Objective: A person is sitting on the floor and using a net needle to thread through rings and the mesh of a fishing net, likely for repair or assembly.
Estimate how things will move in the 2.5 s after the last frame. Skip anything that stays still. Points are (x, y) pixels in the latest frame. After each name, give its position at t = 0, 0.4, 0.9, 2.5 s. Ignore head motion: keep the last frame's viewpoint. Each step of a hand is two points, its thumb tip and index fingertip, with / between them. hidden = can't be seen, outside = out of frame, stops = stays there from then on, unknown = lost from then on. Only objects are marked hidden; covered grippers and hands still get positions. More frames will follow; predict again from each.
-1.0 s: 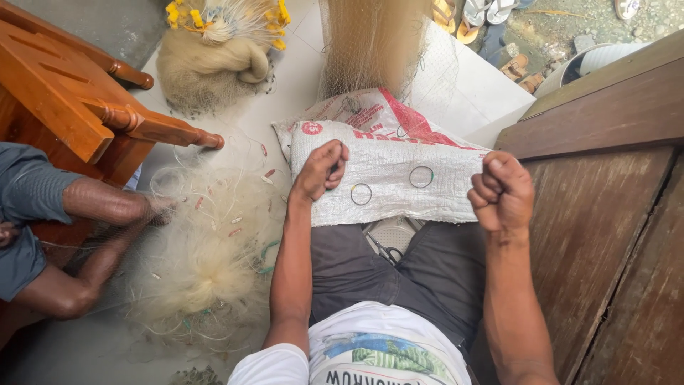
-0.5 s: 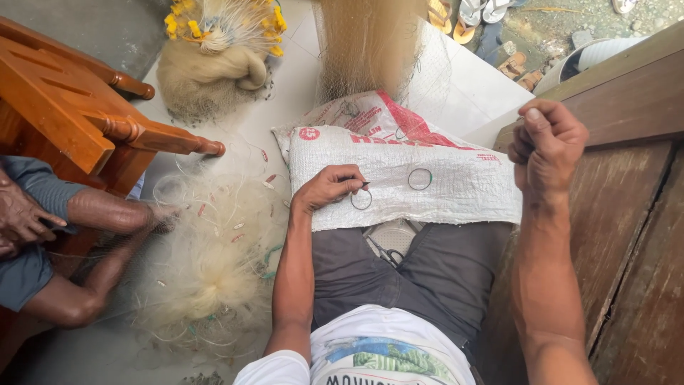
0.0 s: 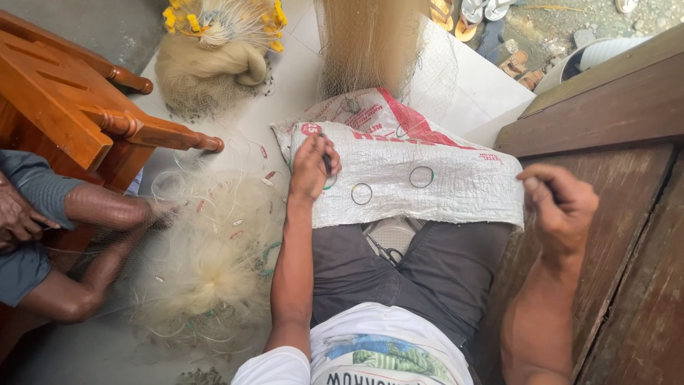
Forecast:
thin dark net needle: (327, 164) (312, 166) (355, 164) (337, 176)
left hand: (321, 139)/(325, 142) (301, 138)/(307, 152) (356, 173)/(356, 165) (340, 177)/(339, 177)
right hand: (529, 183)/(523, 176) (552, 162)/(544, 155) (669, 74)/(657, 69) (624, 106)/(622, 99)

